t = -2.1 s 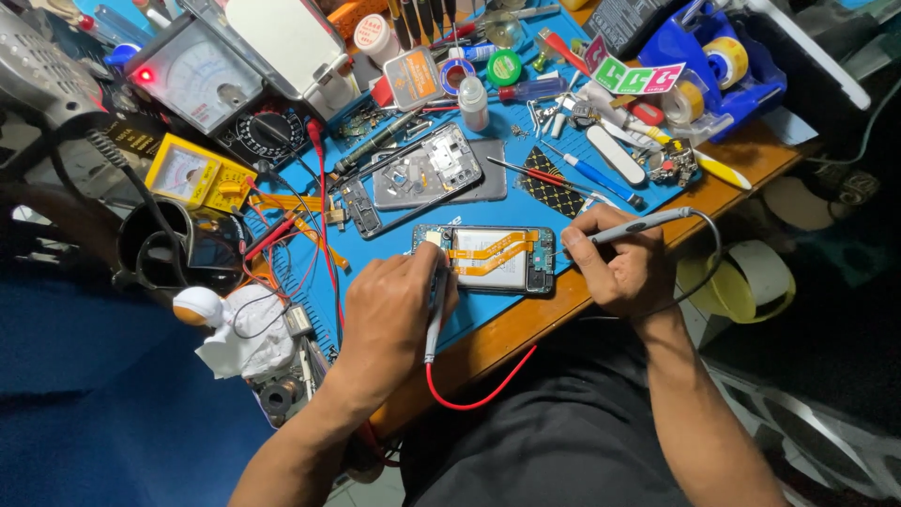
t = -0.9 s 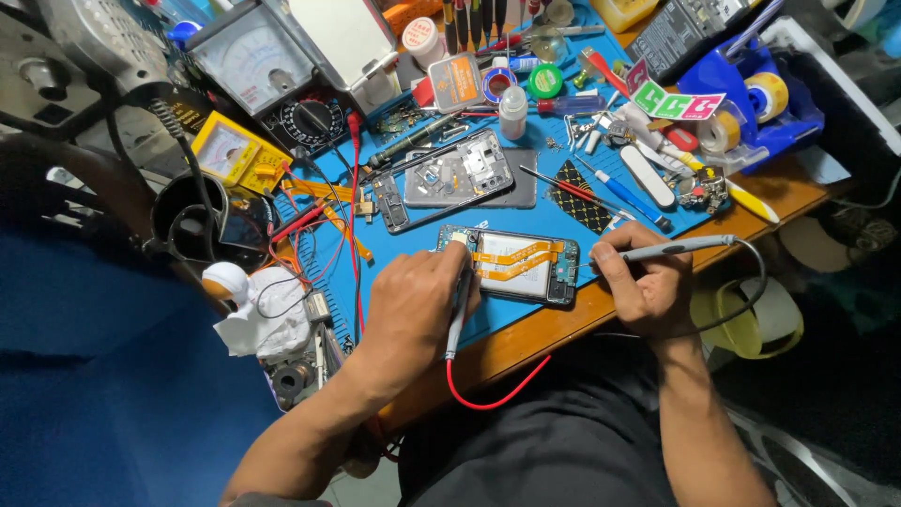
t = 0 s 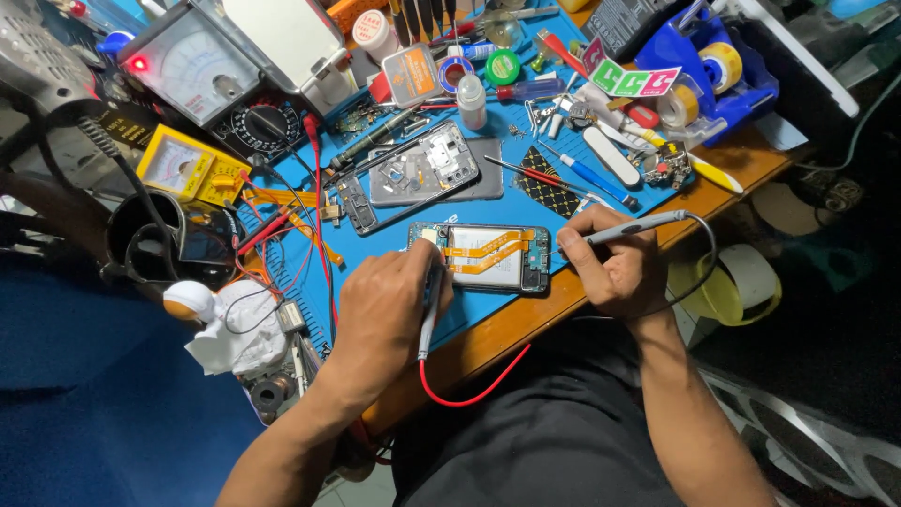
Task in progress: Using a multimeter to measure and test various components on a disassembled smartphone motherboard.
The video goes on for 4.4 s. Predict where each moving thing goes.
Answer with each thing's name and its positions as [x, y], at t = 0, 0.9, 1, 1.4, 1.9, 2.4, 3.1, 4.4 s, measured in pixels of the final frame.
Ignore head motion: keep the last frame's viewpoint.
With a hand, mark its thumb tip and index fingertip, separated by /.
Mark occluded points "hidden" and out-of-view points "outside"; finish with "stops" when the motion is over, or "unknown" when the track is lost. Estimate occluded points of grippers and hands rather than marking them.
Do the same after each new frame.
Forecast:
gray multimeter probe with red lead: [429, 318] [428, 318] [427, 317] [427, 318] [427, 318] [427, 317] [427, 317] [405, 303]
left hand: [443, 278]/[438, 267] [447, 278]/[438, 269] [447, 278]/[439, 270] [445, 280]/[436, 269] [445, 278]/[439, 269] [444, 279]/[438, 269] [445, 277]/[437, 269] [429, 274]/[422, 257]

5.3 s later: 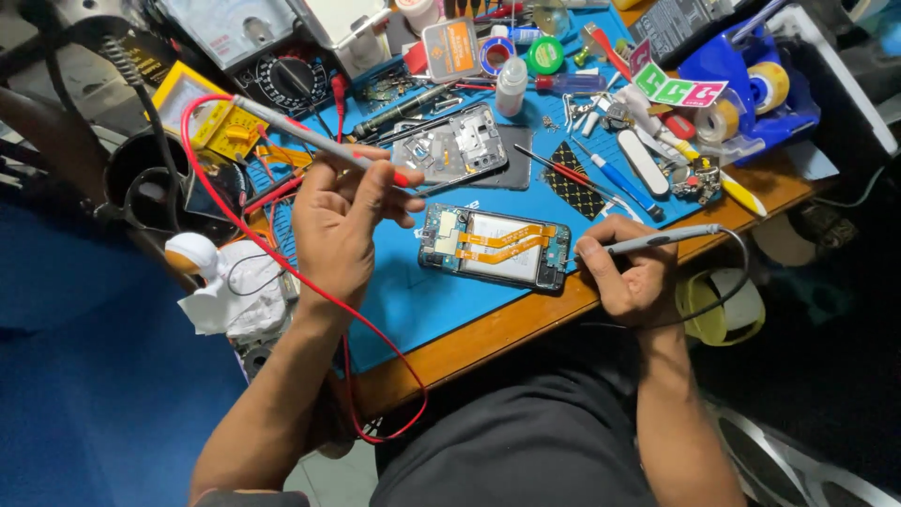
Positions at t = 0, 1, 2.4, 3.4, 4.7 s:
gray multimeter probe with red lead: [318, 139] [389, 165] stops
left hand: [388, 170]/[386, 161] [438, 192]/[436, 191] stops

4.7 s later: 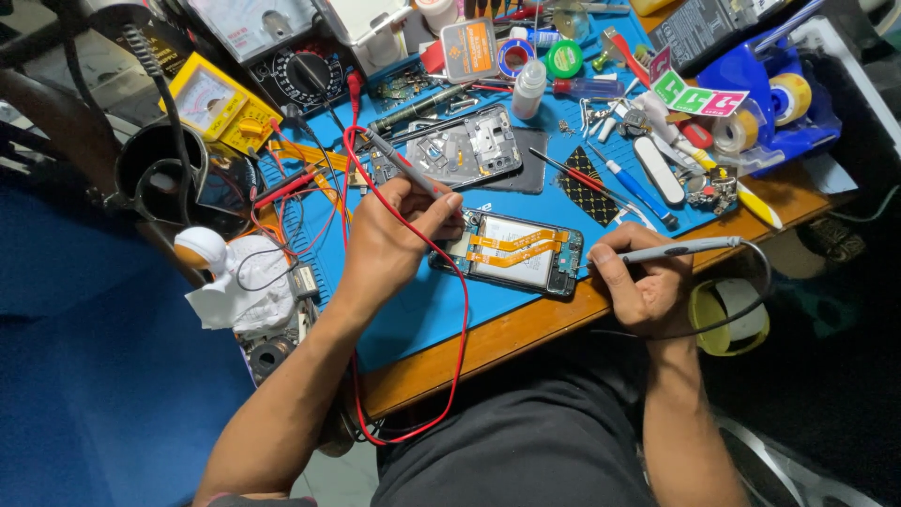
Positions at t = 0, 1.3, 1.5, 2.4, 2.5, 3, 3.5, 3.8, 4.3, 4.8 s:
gray multimeter probe with black lead: [669, 249] [671, 250] [670, 249] [674, 247] [689, 241] [678, 237] [673, 237] stops

